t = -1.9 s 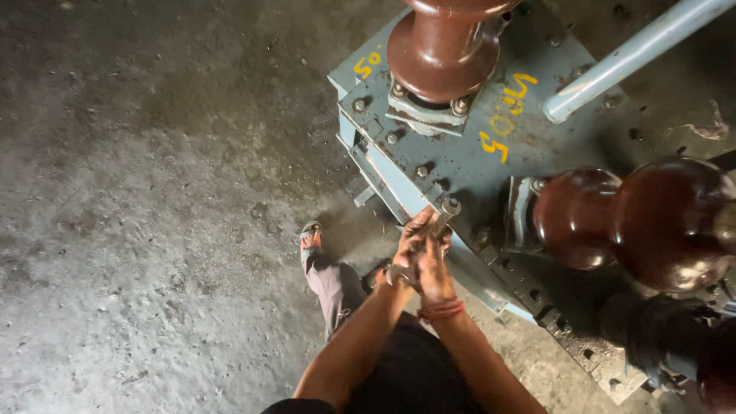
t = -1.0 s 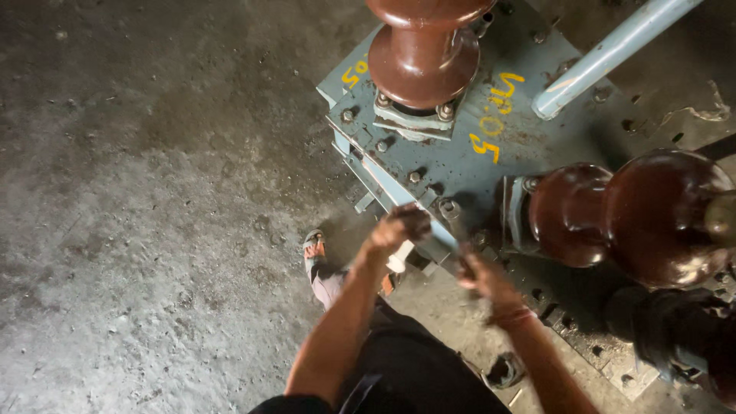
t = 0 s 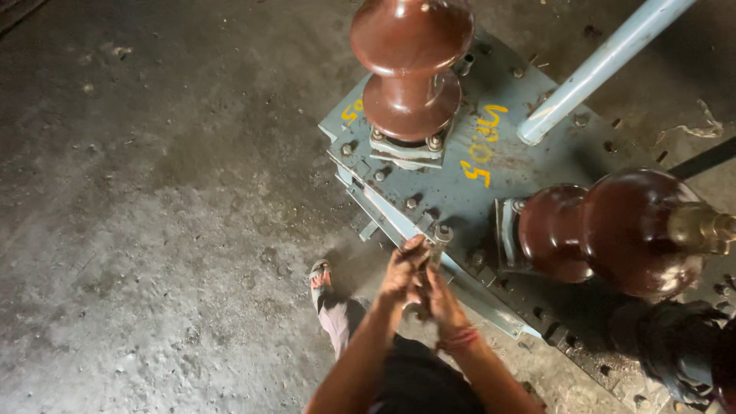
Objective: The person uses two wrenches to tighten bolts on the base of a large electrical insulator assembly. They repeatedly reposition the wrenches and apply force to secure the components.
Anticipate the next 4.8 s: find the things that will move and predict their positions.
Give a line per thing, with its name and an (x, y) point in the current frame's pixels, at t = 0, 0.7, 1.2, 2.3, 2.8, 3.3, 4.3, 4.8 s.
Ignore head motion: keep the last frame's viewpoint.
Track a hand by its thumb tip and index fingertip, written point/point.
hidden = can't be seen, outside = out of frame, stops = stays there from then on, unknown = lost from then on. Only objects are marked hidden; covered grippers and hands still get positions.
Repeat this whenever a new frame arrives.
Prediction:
steel open-end wrench: (430, 270) (462, 268) (467, 260) stops
brassy double open-end wrench: hidden (427, 269) (442, 267) stops
left hand: (422, 249)/(425, 245) (419, 233)/(419, 228) (440, 221)/(445, 231) (441, 223)/(446, 227) (438, 227)/(441, 235) (441, 218)/(445, 231) (436, 219)/(445, 228) (435, 220)/(442, 226)
right hand: (433, 266)/(417, 276) (460, 265)/(461, 290) (466, 260)/(472, 288) (467, 255)/(470, 283) stops

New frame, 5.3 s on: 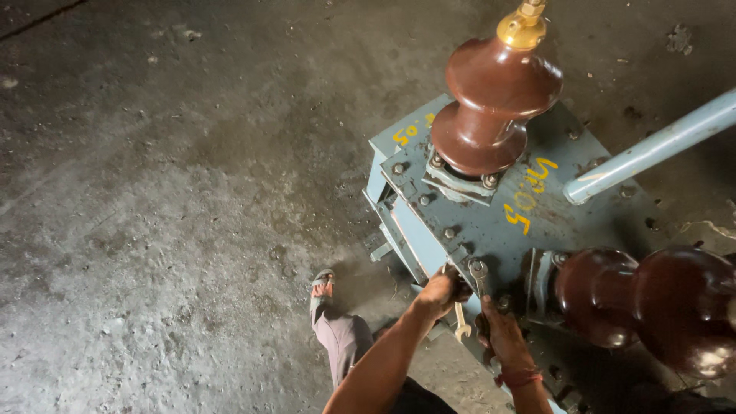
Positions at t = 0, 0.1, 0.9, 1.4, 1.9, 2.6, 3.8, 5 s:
steel open-end wrench: (484, 305) (485, 306) (481, 310) (481, 307) (480, 307) (477, 339) (637, 338) hidden
brassy double open-end wrench: (458, 308) (457, 307) (455, 310) (457, 306) (459, 309) (415, 328) (347, 328) (418, 297)
steel open-end wrench: hidden hidden hidden hidden hidden hidden (613, 312) (438, 392)
left hand: (461, 260)/(462, 266) (460, 260)/(462, 266) (453, 264)/(462, 269) (462, 272)/(465, 276) (448, 269)/(459, 270) (438, 281)/(441, 299) (379, 300)/(374, 313) (429, 277)/(431, 273)
right hand: (488, 301)/(483, 331) (487, 299)/(485, 329) (482, 301)/(478, 333) (485, 302)/(477, 335) (483, 300)/(476, 323) (458, 348)/(473, 345) (588, 308)/(612, 326) (437, 389)/(429, 392)

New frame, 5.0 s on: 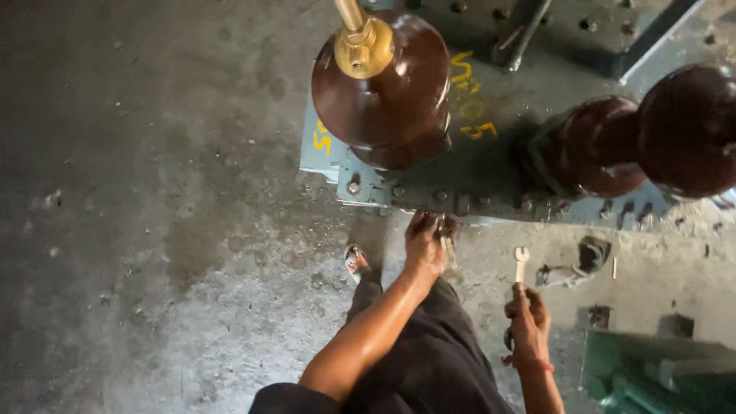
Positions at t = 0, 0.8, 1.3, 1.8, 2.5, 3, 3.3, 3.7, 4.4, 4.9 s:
brassy double open-end wrench: (444, 239) (451, 248) hidden hidden (423, 244) hidden hidden hidden hidden (443, 247)
steel open-end wrench: (519, 287) (432, 240) (444, 237) (433, 226) (453, 220) (423, 229) (433, 229) (433, 226) (429, 238) (408, 244)
left hand: (438, 217)/(436, 213) (429, 218)/(451, 220) (433, 235)/(444, 228) (419, 238)/(426, 226) (407, 205)/(413, 213) (410, 208)/(407, 200) (434, 206)/(427, 206) (413, 206)/(419, 204) (423, 225)/(431, 221) (425, 227)/(434, 226)
right hand: (517, 289)/(513, 292) (438, 247)/(421, 265) (447, 249)/(432, 263) (420, 238)/(424, 227) (469, 218)/(464, 247) (432, 231)/(419, 249) (443, 228)/(433, 250) (436, 226)/(417, 244) (442, 240)/(435, 269) (423, 229)/(386, 237)

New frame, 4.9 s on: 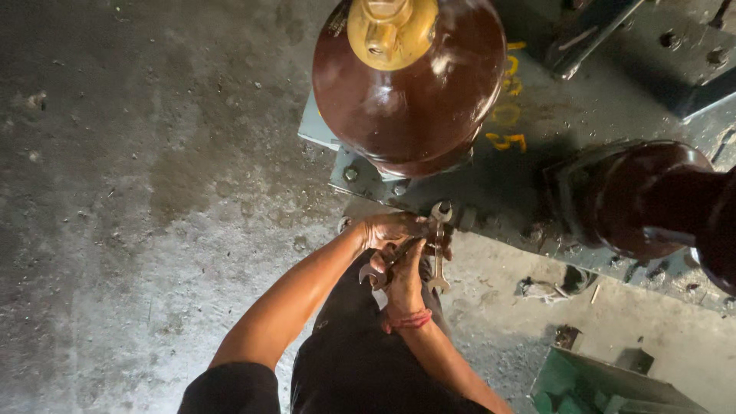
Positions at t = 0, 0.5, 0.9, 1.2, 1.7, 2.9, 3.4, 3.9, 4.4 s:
brassy double open-end wrench: (439, 255) (438, 260) (438, 260) (439, 261) hidden hidden hidden (436, 233) (443, 224)
steel open-end wrench: (403, 247) (405, 240) (425, 242) (478, 236) (438, 242) (483, 214) (462, 207) (463, 207) (468, 208)
left hand: (426, 231)/(434, 230) (431, 233)/(438, 229) (451, 236)/(441, 219) (454, 223)/(456, 231) (442, 237)/(455, 216) (426, 197)/(433, 188) (418, 181)/(427, 175) (426, 195)/(426, 200) (421, 184)/(427, 177)
right hand: (423, 237)/(381, 233) (419, 237)/(386, 234) (434, 248)/(406, 270) (493, 239)/(502, 273) (442, 249)/(425, 261) (488, 214)/(495, 222) (466, 209)/(477, 212) (470, 212)/(475, 216) (474, 207)/(484, 224)

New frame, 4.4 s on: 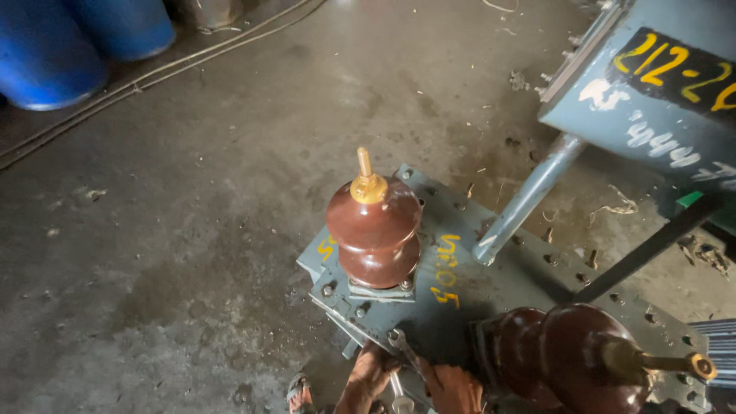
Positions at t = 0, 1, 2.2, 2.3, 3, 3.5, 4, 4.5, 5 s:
brassy double open-end wrench: (396, 382) hidden (390, 384) (407, 391) (396, 401) (387, 409) (353, 378) (403, 390) (365, 384)
steel open-end wrench: (419, 366) (426, 376) (425, 364) (425, 366) (410, 373) (400, 387) (424, 380) (384, 378) (404, 377)
left hand: (383, 337)/(390, 333) (371, 349)/(384, 345) (383, 341)/(378, 342) (388, 347)/(391, 348) (382, 348)/(394, 346) (383, 358)/(384, 354) (377, 356)/(385, 353) (374, 388)/(388, 357) (384, 353)/(392, 350)
right hand: (422, 364)/(431, 388) (427, 372)/(430, 401) (419, 363)/(433, 373) (414, 362)/(436, 383) (402, 376)/(402, 401) (409, 380)/(387, 400) (423, 378)/(431, 400) (386, 371)/(375, 372) (407, 379)/(401, 374)

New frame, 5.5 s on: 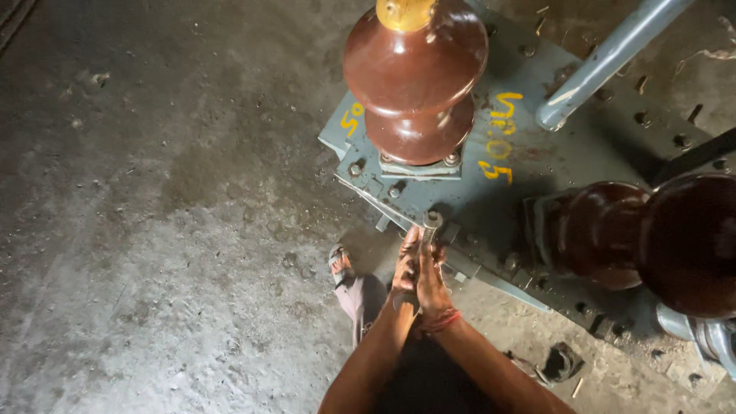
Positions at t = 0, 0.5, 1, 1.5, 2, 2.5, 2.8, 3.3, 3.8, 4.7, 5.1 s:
brassy double open-end wrench: (395, 258) (391, 257) (387, 256) (391, 262) (395, 267) (399, 272) (429, 282) (396, 266) (424, 284) (415, 283) (386, 260)
steel open-end wrench: (421, 255) (428, 258) (458, 253) (426, 258) (417, 257) (435, 279) (410, 243) (461, 285) (409, 246) (403, 255) (444, 289)
left hand: (418, 232)/(438, 235) (419, 234)/(422, 225) (381, 251)/(413, 229) (422, 239)/(424, 232) (429, 247)/(438, 242) (422, 245)/(427, 244) (417, 258)/(438, 241) (421, 247)/(428, 248) (418, 253)/(429, 249) (416, 248)/(428, 249) (412, 241)/(418, 246)
right hand: (430, 259)/(414, 264) (433, 250)/(415, 267) (460, 251)/(452, 275) (436, 257)/(415, 263) (425, 245)/(404, 253) (444, 273)/(420, 296) (424, 252)/(406, 244) (463, 277)/(455, 317) (424, 247)/(403, 240) (413, 257)/(399, 253) (435, 302)/(446, 296)

